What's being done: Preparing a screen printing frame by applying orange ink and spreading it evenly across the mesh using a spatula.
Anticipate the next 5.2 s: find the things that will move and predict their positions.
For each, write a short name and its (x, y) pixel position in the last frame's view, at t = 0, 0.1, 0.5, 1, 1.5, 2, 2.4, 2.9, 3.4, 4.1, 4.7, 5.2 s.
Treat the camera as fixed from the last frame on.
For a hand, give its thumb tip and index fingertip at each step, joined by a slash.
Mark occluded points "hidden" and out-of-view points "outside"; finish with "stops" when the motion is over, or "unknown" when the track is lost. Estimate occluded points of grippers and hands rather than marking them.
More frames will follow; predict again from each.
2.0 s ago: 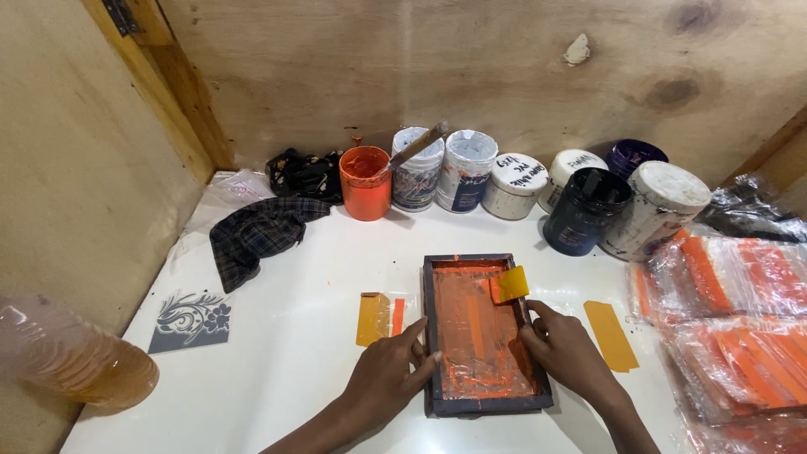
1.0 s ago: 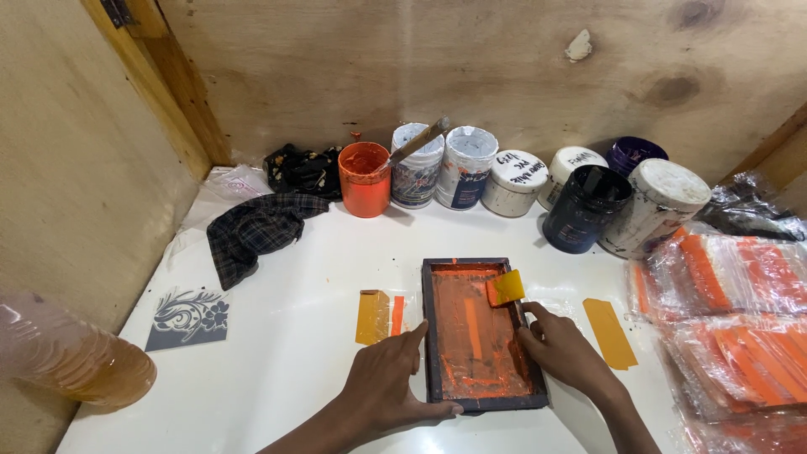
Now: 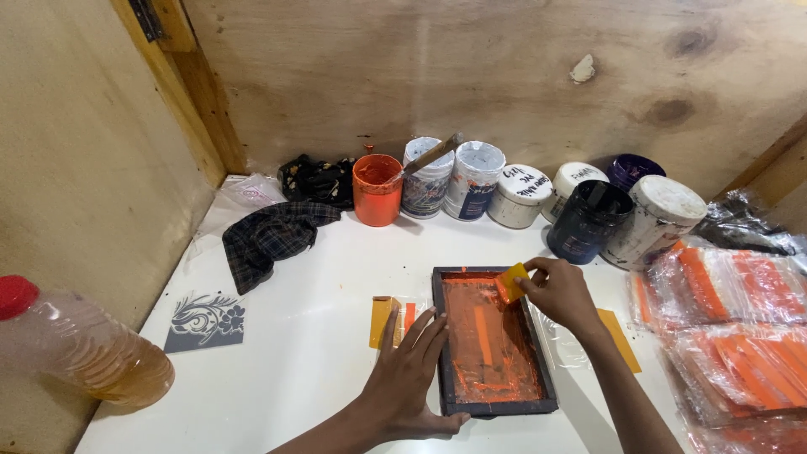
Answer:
yellow ink-stained squeegee card: (511, 282) (506, 278) (480, 275) (477, 279) (490, 277) (489, 278) (494, 279) (487, 279) (481, 284) (486, 285) (483, 278) (480, 282)
right hand: (519, 280)/(521, 271) (513, 276)/(513, 263) (483, 278)/(486, 275) (483, 284)/(477, 274) (507, 286)/(500, 273) (500, 283)/(495, 271) (503, 285)/(497, 272) (497, 285)/(495, 276) (495, 291)/(487, 282) (503, 300)/(483, 278) (493, 285)/(489, 275) (498, 291)/(484, 278)

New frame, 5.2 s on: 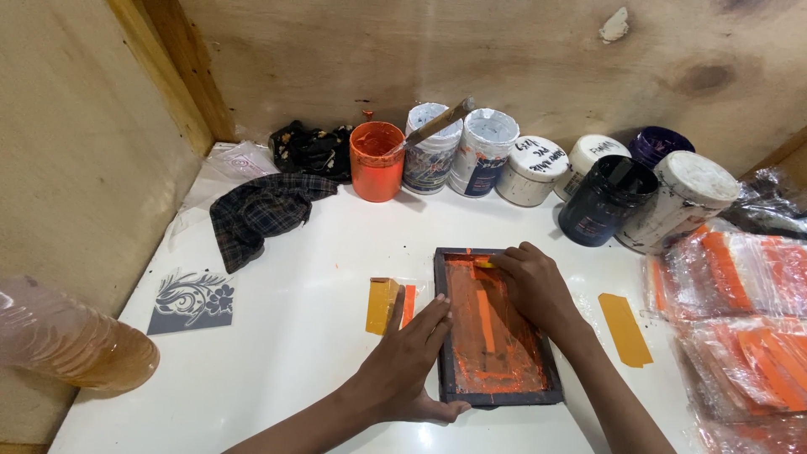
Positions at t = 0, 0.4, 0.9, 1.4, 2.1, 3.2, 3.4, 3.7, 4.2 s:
yellow ink-stained squeegee card: (484, 264) (480, 280) (476, 262) (473, 274) (478, 321) (484, 279) (478, 261) (473, 266) (476, 291)
right hand: (503, 273)/(488, 260) (499, 286)/(483, 280) (490, 269)/(484, 257) (497, 283)/(478, 270) (494, 331)/(485, 318) (497, 286)/(492, 271) (500, 268)/(483, 257) (498, 273)/(477, 259) (499, 300)/(482, 287)

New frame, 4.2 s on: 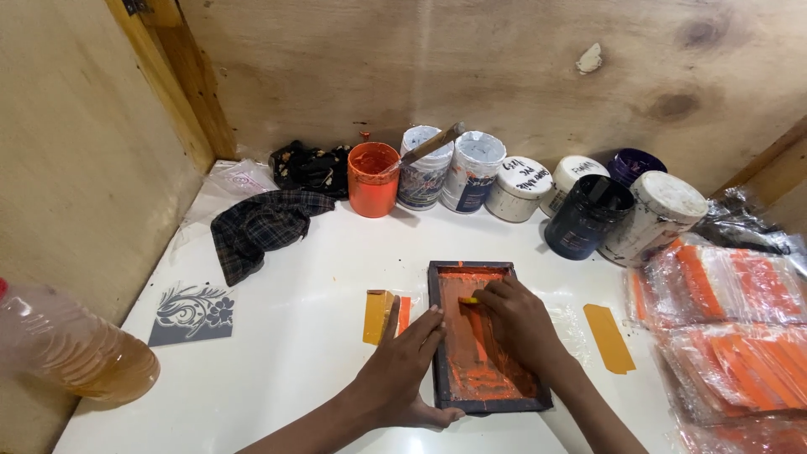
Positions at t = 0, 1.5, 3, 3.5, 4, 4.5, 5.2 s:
yellow ink-stained squeegee card: (469, 301) (507, 289) stops
clear plastic bag with orange stripes: (412, 308) (412, 308) (414, 328) stops
left hand: (462, 420)/(444, 328) (423, 328)/(416, 288) (385, 302)/(389, 295) (393, 301)/(389, 299) (392, 310)/(386, 310) stops
right hand: (491, 310)/(474, 297) (527, 289)/(507, 272) (520, 305)/(511, 283) (522, 306)/(510, 282) stops

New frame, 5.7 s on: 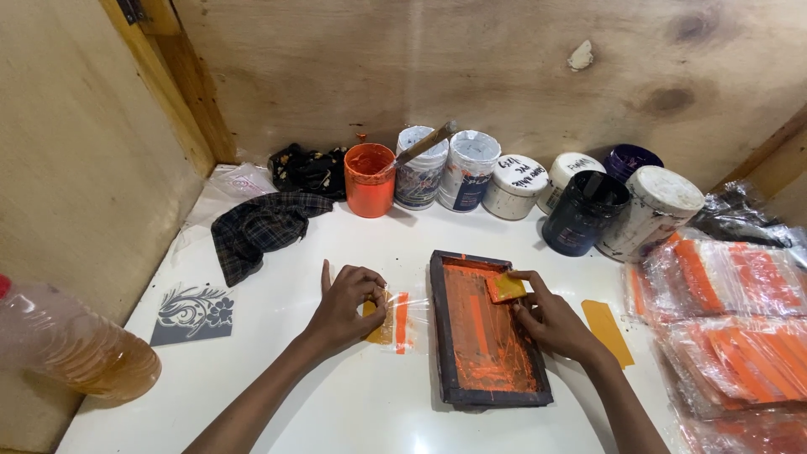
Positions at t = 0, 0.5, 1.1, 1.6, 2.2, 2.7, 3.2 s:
dark screen printing frame with orange mesh: (488, 329) (491, 329) (509, 323) (552, 294) (501, 326) (494, 330) (494, 332)
yellow ink-stained squeegee card: (506, 288) (506, 286) (521, 281) (563, 259) (518, 282) (512, 286) (510, 287)
clear plastic bag with orange stripes: (411, 323) (412, 322) (422, 324) (431, 323) (420, 322) stops
right hand: (519, 309)/(509, 278) (522, 308)/(510, 278) (536, 302)/(523, 270) (574, 281)/(568, 246) (534, 302)/(521, 270) (529, 305)/(516, 273) (528, 308)/(514, 275)

